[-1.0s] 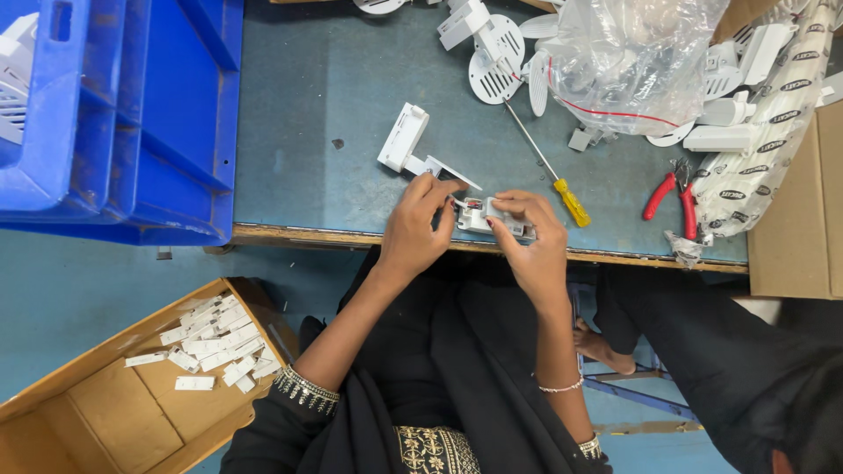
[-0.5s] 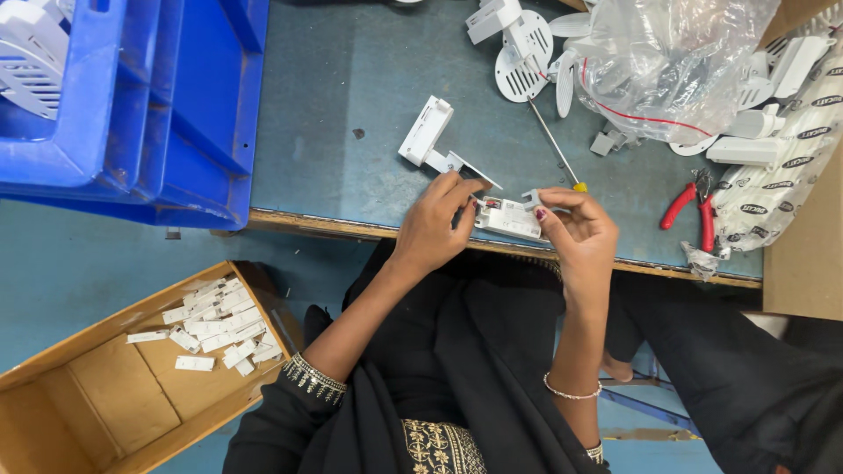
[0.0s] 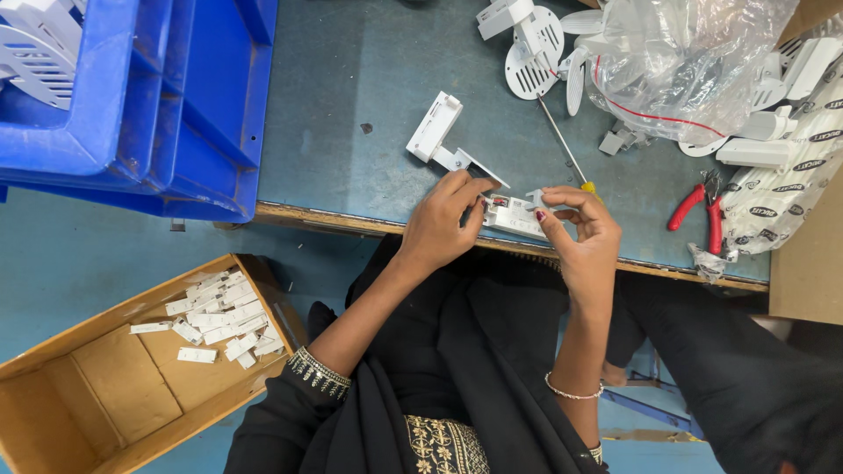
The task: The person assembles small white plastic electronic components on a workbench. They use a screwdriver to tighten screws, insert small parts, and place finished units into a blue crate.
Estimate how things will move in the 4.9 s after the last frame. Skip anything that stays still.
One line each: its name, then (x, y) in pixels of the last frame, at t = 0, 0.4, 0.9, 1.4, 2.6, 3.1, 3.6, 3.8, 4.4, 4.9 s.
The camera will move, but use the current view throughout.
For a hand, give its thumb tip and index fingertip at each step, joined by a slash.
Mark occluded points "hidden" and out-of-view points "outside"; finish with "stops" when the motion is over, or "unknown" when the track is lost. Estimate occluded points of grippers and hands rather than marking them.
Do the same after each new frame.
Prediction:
small grey plastic lever piece: (536, 199) (520, 200) (522, 202) (537, 199) (499, 205) (501, 205) (503, 207) (503, 206) (502, 208) hidden
left hand: (481, 203)/(492, 183) (482, 203)/(493, 184) (477, 202)/(488, 190) (477, 202)/(489, 189) (483, 200)/(486, 168) (476, 209)/(483, 200) (492, 232)/(490, 194) (498, 237)/(489, 195) (493, 237)/(495, 203) (494, 234)/(496, 210)
right hand: (540, 213)/(546, 198) (526, 211)/(531, 197) (529, 213)/(535, 199) (542, 211)/(547, 197) (504, 215)/(509, 200) (512, 214)/(509, 203) (512, 216)/(508, 205) (512, 217)/(508, 207) (510, 225)/(507, 211) (511, 242)/(503, 207)

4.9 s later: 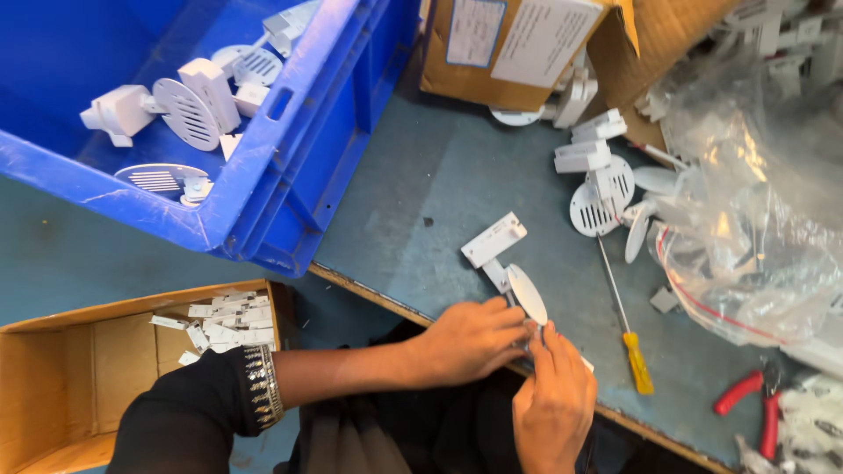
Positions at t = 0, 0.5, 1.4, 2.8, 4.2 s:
left hand: (522, 357)/(530, 333) (517, 347)/(526, 326) (526, 334)/(544, 304) (530, 342)/(542, 316) (543, 345)/(548, 310)
right hand: (536, 368)/(537, 331) (535, 353)/(535, 332) (537, 341)/(558, 313) (537, 346)/(555, 323) (605, 323)/(599, 310)

